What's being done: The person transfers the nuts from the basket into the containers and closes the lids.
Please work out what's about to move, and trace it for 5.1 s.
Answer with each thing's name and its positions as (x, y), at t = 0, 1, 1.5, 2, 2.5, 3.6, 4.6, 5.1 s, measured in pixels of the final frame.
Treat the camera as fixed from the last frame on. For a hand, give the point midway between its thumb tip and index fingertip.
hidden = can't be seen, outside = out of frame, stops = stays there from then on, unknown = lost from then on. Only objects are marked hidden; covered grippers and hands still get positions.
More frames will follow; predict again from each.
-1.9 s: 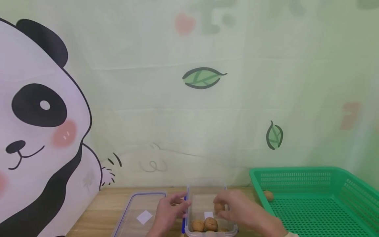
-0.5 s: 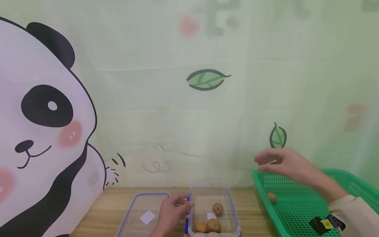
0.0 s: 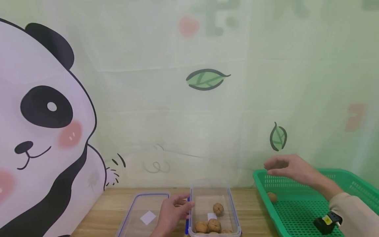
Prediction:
light brown walnut: (272, 197) (272, 197) (272, 197) (272, 198) (276, 203) (271, 182) (256, 173) (242, 181)
right hand: (257, 165) (263, 184) (262, 189) (262, 191) (262, 193) (259, 177) (247, 167) (234, 176)

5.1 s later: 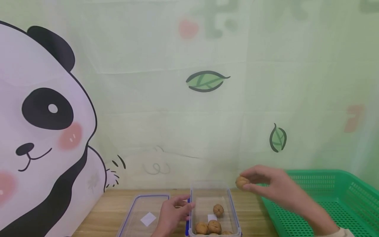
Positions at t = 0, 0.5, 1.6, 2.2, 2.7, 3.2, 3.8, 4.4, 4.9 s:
light brown walnut: (242, 182) (230, 196) (223, 217) (224, 220) (225, 221) (226, 218) (225, 213) stops
left hand: (190, 193) (191, 193) (190, 194) (190, 194) (190, 194) (191, 194) (188, 190) (179, 178) (170, 170)
right hand: (234, 177) (222, 189) (216, 210) (217, 215) (217, 220) (216, 218) (212, 202) (203, 189) (190, 187)

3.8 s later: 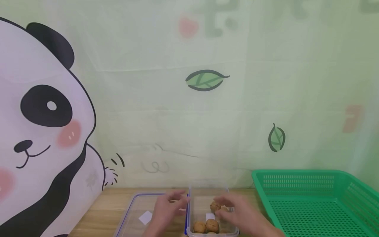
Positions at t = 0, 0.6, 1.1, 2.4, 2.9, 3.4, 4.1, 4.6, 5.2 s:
clear plastic lid with blue rim: (146, 217) (146, 217) (146, 217) (146, 217) (146, 217) (145, 218) (143, 207) (149, 198) (164, 192)
left hand: (186, 188) (177, 177) (169, 169) (136, 185) (133, 198) (130, 202) (128, 190) (132, 181) (144, 178)
right hand: (210, 201) (201, 188) (188, 186) (160, 198) (163, 206) (162, 209) (160, 198) (168, 189) (182, 182)

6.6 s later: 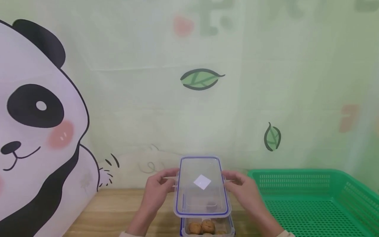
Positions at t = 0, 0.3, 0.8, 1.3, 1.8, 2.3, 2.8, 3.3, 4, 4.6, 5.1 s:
clear plastic lid with blue rim: (202, 182) (201, 183) (201, 177) (202, 175) (203, 174) (205, 178) (205, 184) (206, 193) (207, 199) (206, 202) (203, 202)
left hand: (176, 170) (177, 170) (176, 170) (177, 171) (178, 170) (181, 172) (182, 178) (183, 188) (186, 194) (185, 196) (181, 196)
right hand: (218, 172) (218, 172) (218, 174) (217, 169) (218, 167) (219, 169) (220, 173) (220, 181) (220, 189) (218, 191) (216, 192)

